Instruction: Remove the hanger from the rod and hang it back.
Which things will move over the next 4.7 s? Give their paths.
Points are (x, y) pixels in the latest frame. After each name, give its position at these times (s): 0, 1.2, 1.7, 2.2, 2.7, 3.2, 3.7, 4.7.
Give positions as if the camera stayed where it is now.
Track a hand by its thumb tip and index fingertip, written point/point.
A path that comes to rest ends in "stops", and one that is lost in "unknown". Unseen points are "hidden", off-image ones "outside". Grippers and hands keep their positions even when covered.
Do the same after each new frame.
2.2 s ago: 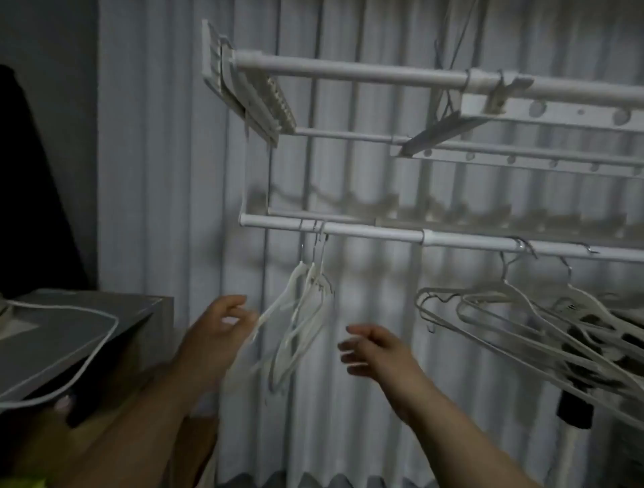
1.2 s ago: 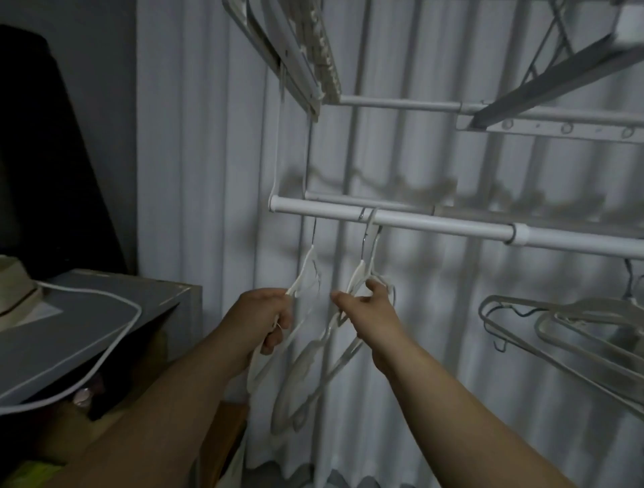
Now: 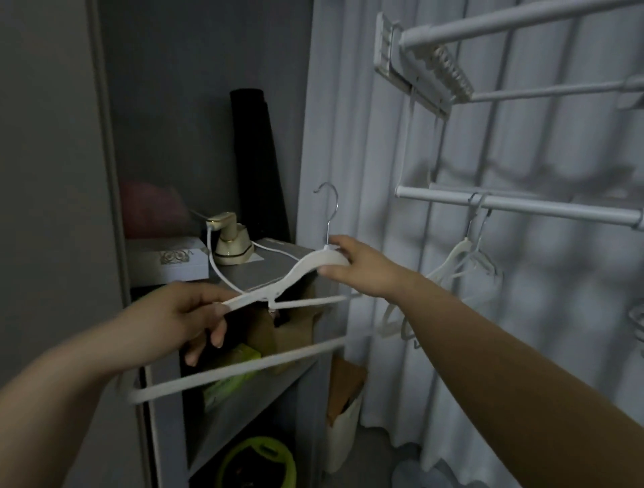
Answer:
white plastic hanger: (287, 317) (346, 323) (381, 265) (392, 275) (396, 269) stops
white plastic hanger: (438, 287) (438, 287) (456, 289) (463, 297) (458, 296) (454, 278) (470, 357) outside
left hand: (226, 301)/(256, 300) (345, 304)/(359, 309) (388, 255)/(388, 268) (403, 258)/(397, 272) (413, 203)/(419, 185) (422, 201)/(432, 180) (429, 232)/(442, 220) (445, 457)/(411, 473)
right hand: (316, 267)/(319, 243) (375, 241)/(384, 234) (454, 247)/(477, 220) (464, 271)/(479, 267) (469, 273)/(479, 260) (469, 262)/(468, 261) (482, 329)/(484, 337) outside

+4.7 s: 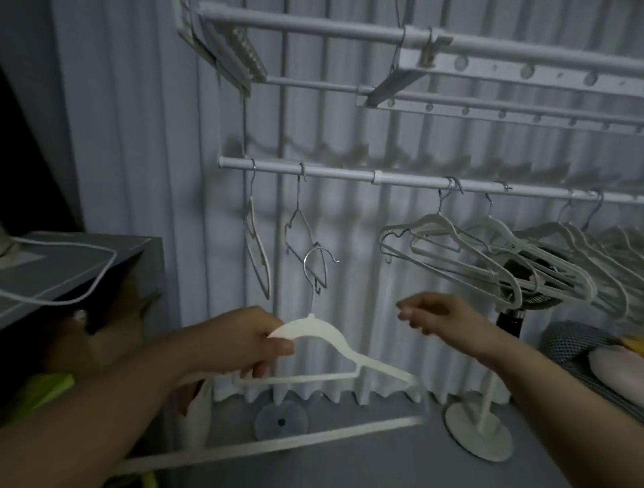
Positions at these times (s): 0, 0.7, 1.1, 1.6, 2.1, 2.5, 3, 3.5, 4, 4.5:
white plastic hanger: (302, 382) (242, 323) (271, 277) (272, 237) (254, 257) (264, 255) (243, 245) stops
thin wire hanger: (305, 247) (293, 251) (348, 247) (310, 250) (297, 243) (306, 228) (362, 279) (402, 333) (313, 275) (283, 244)
left hand: (297, 343)/(278, 362) (239, 274)/(227, 285) (271, 231)/(264, 243) (268, 204)/(265, 211) (258, 211)/(257, 223) (265, 190)/(256, 190) (313, 214)/(318, 210) (365, 304)/(362, 321) (326, 240)/(332, 250) (285, 202)/(292, 210)
right hand: (396, 309)/(388, 308) (286, 238)/(297, 224) (340, 238)/(342, 228) (302, 233)/(303, 223) (288, 227)/(290, 219) (300, 208)/(305, 203) (373, 269)/(362, 266) (467, 337)/(449, 324) (383, 226)/(375, 206) (358, 193)/(358, 162)

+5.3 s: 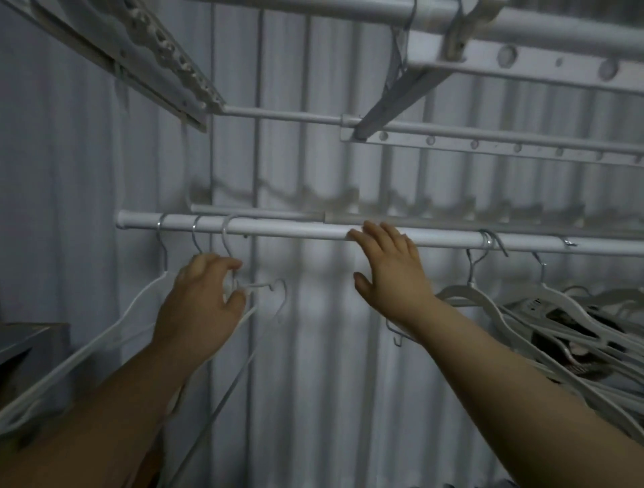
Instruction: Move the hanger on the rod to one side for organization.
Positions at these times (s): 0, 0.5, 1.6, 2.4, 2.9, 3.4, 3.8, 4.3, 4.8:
white plastic hanger: (498, 342) (498, 342) (532, 378) (431, 380) outside stops
thin wire hanger: (535, 368) (535, 368) (517, 326) (529, 390) outside outside outside (515, 398) (481, 371)
white plastic hanger: (569, 332) (569, 332) (569, 332) (569, 332) (569, 332) (569, 332) (569, 332) (574, 366) (569, 364)
white plastic hanger: (577, 332) (577, 332) (577, 332) (577, 332) (577, 332) (577, 332) (577, 332) (596, 368) (590, 362)
left hand: (248, 287)/(239, 268) (408, 273)/(406, 265) (509, 273)/(475, 282) (417, 321)/(393, 296) (601, 459)/(510, 387) outside (559, 395)/(570, 393) (517, 300)/(518, 298) (486, 286)/(474, 286)
right hand: (354, 272)/(350, 228) (516, 304)/(511, 271) (512, 300)/(503, 312) (539, 373)/(560, 391) outside outside outside (613, 345)/(598, 345) (595, 330)/(594, 336)

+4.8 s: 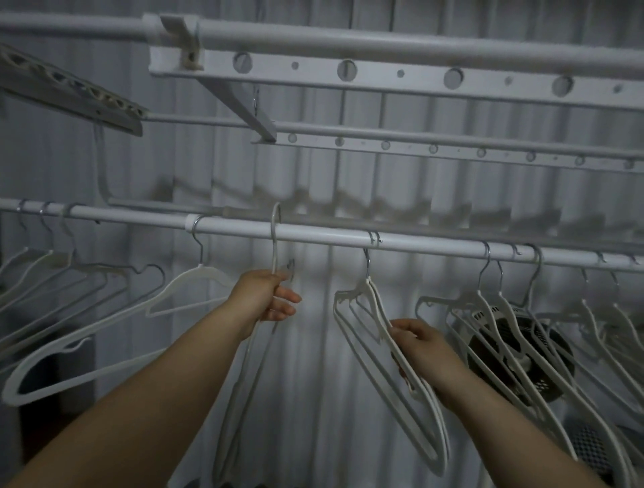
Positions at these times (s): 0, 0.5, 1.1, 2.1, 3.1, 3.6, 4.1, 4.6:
thin wire hanger: (257, 352) (227, 362) (241, 331) stops
white plastic hanger: (387, 362) (357, 364) (382, 367) (320, 331) (306, 317) (315, 344) (338, 336) (330, 367)
white plastic hanger: (395, 360) (368, 360) (394, 357) (413, 343) (396, 327) (407, 340) (421, 357) (407, 362)
left hand: (281, 274)/(287, 276) (256, 281)/(262, 288) (388, 324)/(378, 345) (329, 294)/(335, 299) (301, 293)/(309, 302) (318, 307)/(324, 317) (331, 309)/(331, 317) (330, 331)/(333, 342)
right hand: (385, 326)/(381, 331) (361, 328)/(357, 328) (377, 326)/(374, 318) (398, 314)/(395, 315) (391, 301)/(389, 306) (400, 309)/(395, 308) (414, 324)/(405, 316) (416, 319)/(417, 313)

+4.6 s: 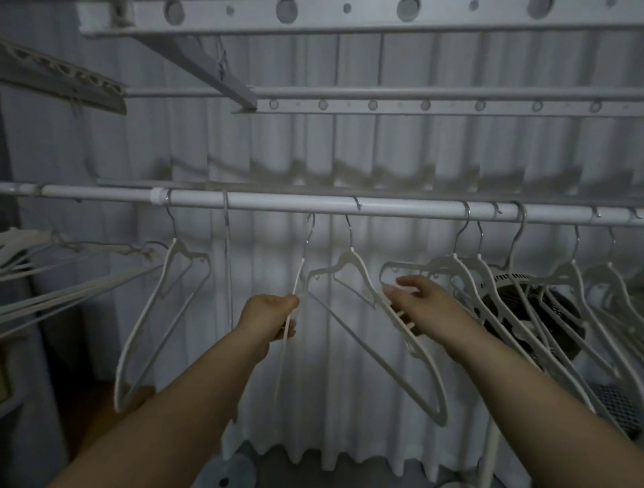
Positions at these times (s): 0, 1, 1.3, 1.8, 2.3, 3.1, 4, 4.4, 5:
white plastic hanger: (290, 332) outside hidden outside outside (224, 309) stops
white plastic hanger: (374, 327) (311, 323) (311, 323) (311, 323) (311, 323) (363, 322) (370, 319) (375, 305) (379, 333)
left hand: (297, 298)/(296, 308) outside outside outside outside (229, 286)/(241, 272) (266, 243)/(272, 231) (285, 232)/(280, 210) (293, 260)/(301, 248)
right hand: (378, 283)/(386, 278) outside outside outside (266, 323)/(316, 312) (359, 295)/(368, 271) (363, 283)/(367, 279) (375, 269)/(379, 275) (390, 305)/(389, 314)

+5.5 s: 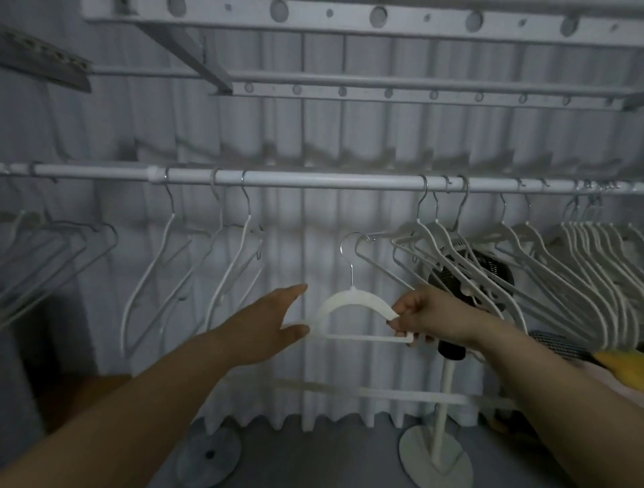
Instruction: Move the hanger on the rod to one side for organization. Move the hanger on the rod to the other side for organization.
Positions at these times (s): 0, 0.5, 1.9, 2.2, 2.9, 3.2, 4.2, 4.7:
white plastic hanger: (362, 347) (278, 480) (277, 268) (264, 266) (238, 279) stops
white plastic hanger: (428, 267) (428, 267) (428, 267) (428, 267) (428, 267) (428, 267) (351, 283) (281, 284)
white plastic hanger: (463, 272) (463, 272) (463, 272) (463, 272) (463, 272) (459, 282) (432, 280) (391, 269)
left hand: (311, 323)/(309, 276) (240, 433)/(236, 461) (262, 235)/(261, 240) (251, 237)/(251, 240) (331, 252)/(341, 256) (421, 267)/(419, 268) (351, 259)/(347, 246) (290, 260)/(285, 242)
right hand: (386, 325)/(386, 328) (331, 424)/(322, 420) (370, 205)/(369, 168) (367, 211)/(367, 169) (467, 245)/(466, 236) (461, 278)/(463, 285) (431, 254)/(421, 246) (391, 241)/(386, 242)

